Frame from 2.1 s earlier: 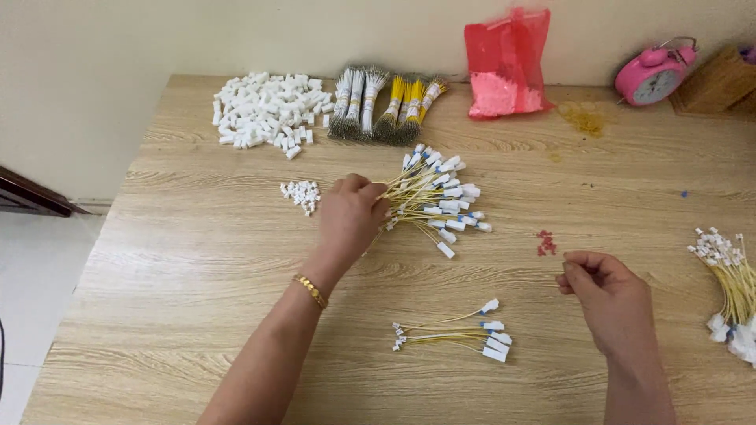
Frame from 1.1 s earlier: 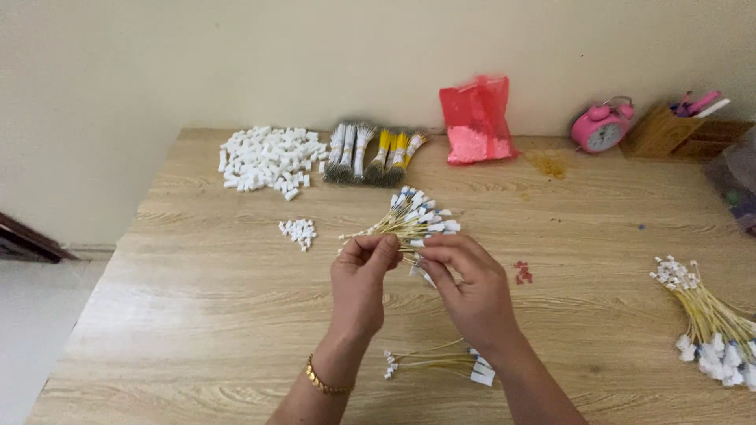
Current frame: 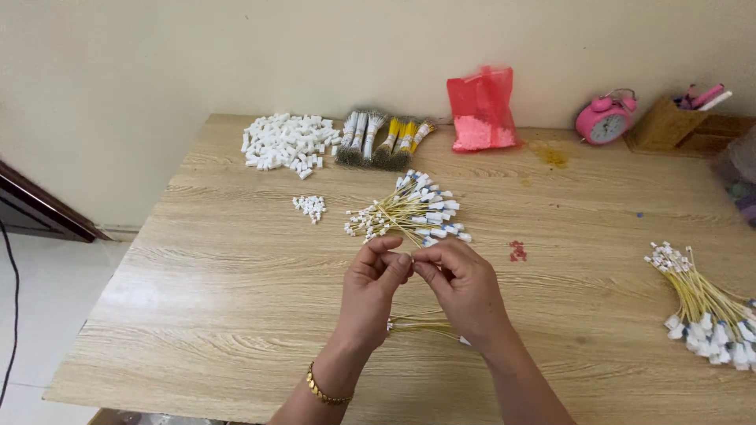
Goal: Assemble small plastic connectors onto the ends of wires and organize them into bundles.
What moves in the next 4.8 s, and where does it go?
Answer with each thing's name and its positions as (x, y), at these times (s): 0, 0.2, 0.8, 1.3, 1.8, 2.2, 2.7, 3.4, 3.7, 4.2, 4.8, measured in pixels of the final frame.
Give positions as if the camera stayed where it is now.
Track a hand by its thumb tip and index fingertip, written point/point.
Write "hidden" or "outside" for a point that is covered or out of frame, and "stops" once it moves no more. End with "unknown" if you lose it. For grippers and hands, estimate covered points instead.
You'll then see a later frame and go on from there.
yellow wire with white connectors: (411, 248) (412, 253) (416, 272) (433, 314) (433, 314) (433, 314) (433, 314) (433, 314) (433, 314) hidden hidden
yellow wire with white connectors: hidden hidden hidden hidden hidden hidden (409, 222) (416, 271) (431, 273) (424, 263) (409, 264)
left hand: (403, 257)/(400, 242) (405, 264)/(402, 245) (400, 273)/(398, 251) (400, 289)/(402, 280) (403, 336)/(404, 315) (381, 222)/(384, 208) (377, 204)/(371, 205) (386, 264)/(387, 256) (400, 275)/(399, 270) (391, 256)/(397, 252) (396, 259)/(401, 254)
right hand: (416, 265)/(416, 258) (417, 270)/(419, 264) (420, 281)/(414, 274) (470, 271)/(470, 265) (527, 268)/(532, 267) (520, 268)/(528, 268) (541, 274)/(543, 269) (534, 271)/(537, 266) (531, 267)/(533, 268) (456, 253)/(454, 249) (414, 262)/(407, 259)

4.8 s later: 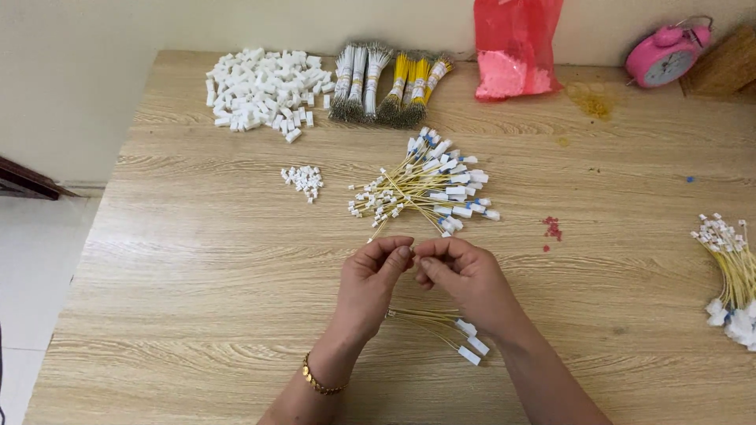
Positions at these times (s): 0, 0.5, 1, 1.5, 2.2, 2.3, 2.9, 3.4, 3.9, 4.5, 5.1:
yellow wire with white connectors: (419, 256) (425, 253) (425, 255) (425, 263) (429, 264) (428, 264) (427, 271) (429, 306) stops
yellow wire with white connectors: hidden hidden hidden hidden hidden hidden hidden hidden hidden (420, 213) (422, 235)
left hand: (404, 251)/(409, 243) (408, 255)/(405, 234) (413, 259)/(409, 237) (412, 261)/(412, 237) (417, 266)/(418, 238) (418, 266)/(419, 238) (416, 275)/(420, 246) (391, 284)/(394, 272) (388, 186)/(397, 171) (381, 211)/(382, 205) (395, 243)/(392, 239)
right hand: (427, 259)/(418, 253) (428, 254)/(426, 246) (426, 258)/(427, 250) (425, 265)/(424, 260) (429, 269)/(431, 261) (428, 270)/(430, 262) (431, 275)/(426, 269) (561, 256)/(567, 253) (549, 242)/(553, 240) (560, 242)/(565, 244) (452, 252)/(444, 245)

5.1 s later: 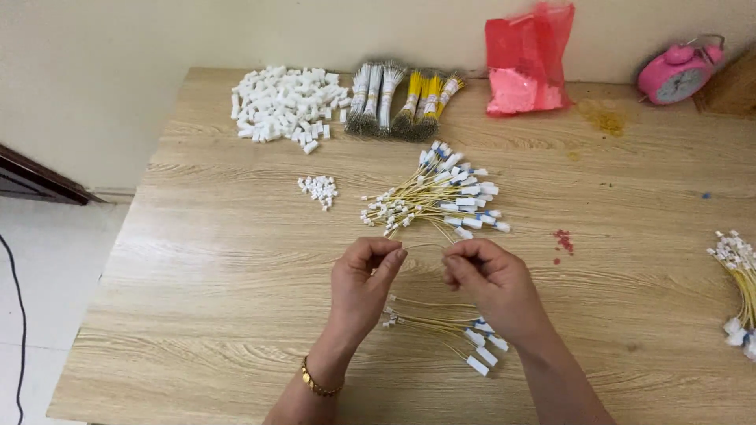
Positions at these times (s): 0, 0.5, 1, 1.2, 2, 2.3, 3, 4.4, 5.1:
yellow wire with white connectors: (428, 246) (420, 258) (424, 267) (426, 270) (430, 276) (425, 281) (434, 302) stops
yellow wire with white connectors: hidden hidden hidden hidden hidden hidden (433, 226) (432, 227) (430, 252)
left hand: (400, 253)/(397, 249) (396, 255)/(396, 243) (409, 265)/(408, 245) (413, 270)/(412, 246) (413, 274)/(413, 246) (411, 284)/(414, 261) (390, 239)/(390, 229) (398, 230)/(396, 227) (407, 250)/(410, 239)
right hand: (456, 262)/(449, 256) (426, 271)/(422, 259) (423, 271)/(425, 264) (423, 275)/(422, 266) (432, 283)/(425, 276) (428, 284)/(423, 276) (555, 255)/(559, 253) (468, 247)/(462, 238) (430, 257)/(432, 247)

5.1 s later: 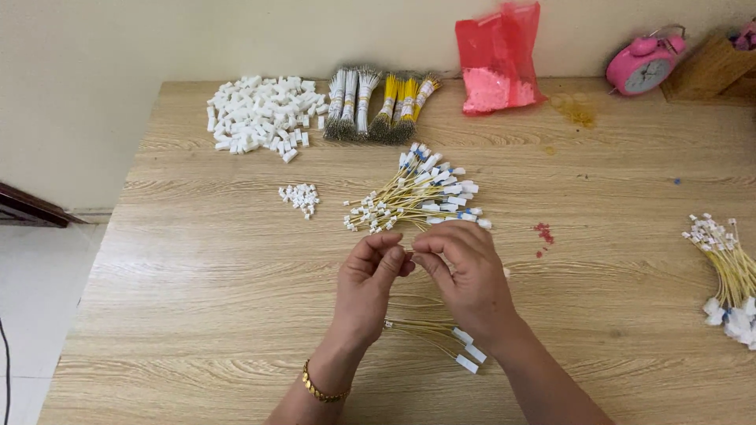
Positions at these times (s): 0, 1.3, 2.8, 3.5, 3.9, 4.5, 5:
yellow wire with white connectors: (419, 251) (422, 259) (427, 298) stops
yellow wire with white connectors: hidden hidden hidden hidden hidden (424, 215) (439, 178)
left hand: (397, 251)/(400, 240) (407, 262)/(403, 235) (371, 259)/(370, 250) (378, 194)/(372, 192) (385, 200)/(385, 195) (417, 223)/(402, 212) (411, 190)/(409, 179)
right hand: (417, 257)/(419, 247) (421, 267)/(420, 259) (549, 251)/(553, 248) (544, 249)/(543, 240) (469, 239)/(460, 229) (478, 242)/(471, 235) (469, 244)/(464, 233)

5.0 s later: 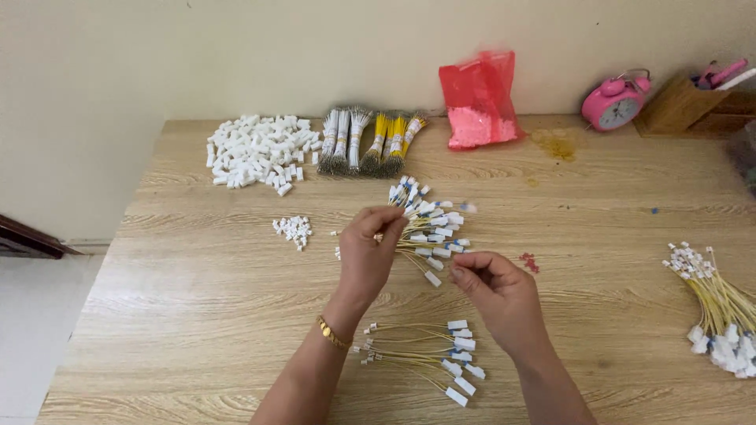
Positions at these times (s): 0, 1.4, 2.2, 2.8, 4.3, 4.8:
yellow wire with white connectors: (430, 210) (422, 293) (420, 321) (423, 327) stops
left hand: (404, 222)/(402, 211) (411, 293)/(413, 268) (402, 316)/(409, 295) (376, 292)/(376, 282) (372, 245)/(367, 235) (371, 238)/(365, 237)
right hand: (461, 273)/(456, 262) (423, 301)/(422, 292) (432, 314)/(426, 306) (541, 289)/(549, 289) (540, 312)/(543, 307) (536, 301)/(532, 293)

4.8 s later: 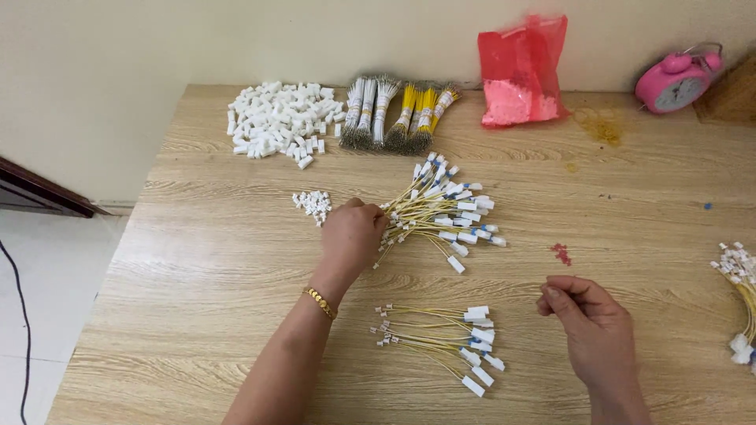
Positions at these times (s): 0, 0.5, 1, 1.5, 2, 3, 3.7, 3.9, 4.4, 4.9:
yellow wire with white connectors: hidden (421, 202) (436, 215) (434, 260) (434, 273) (414, 303) (428, 313) stops
yellow wire with white connectors: hidden hidden hidden hidden hidden hidden (391, 207) (404, 222) (429, 281) (428, 273)
left hand: (386, 217)/(379, 216) (387, 200)/(382, 200) (392, 212)/(394, 204) (415, 263)/(412, 237) (419, 278)/(418, 251) (400, 306)/(406, 286) (357, 209)/(353, 204) (365, 224)/(361, 218) (388, 276)/(390, 269) (398, 271)/(402, 263)
right hand: (555, 293)/(551, 284) (534, 289)/(528, 280) (483, 269)/(479, 254) (437, 273)/(438, 260) (432, 283)/(434, 274) (416, 310)/(416, 302) (604, 290)/(606, 282) (583, 292)/(588, 287) (560, 290)/(568, 286) (447, 277)/(437, 270)

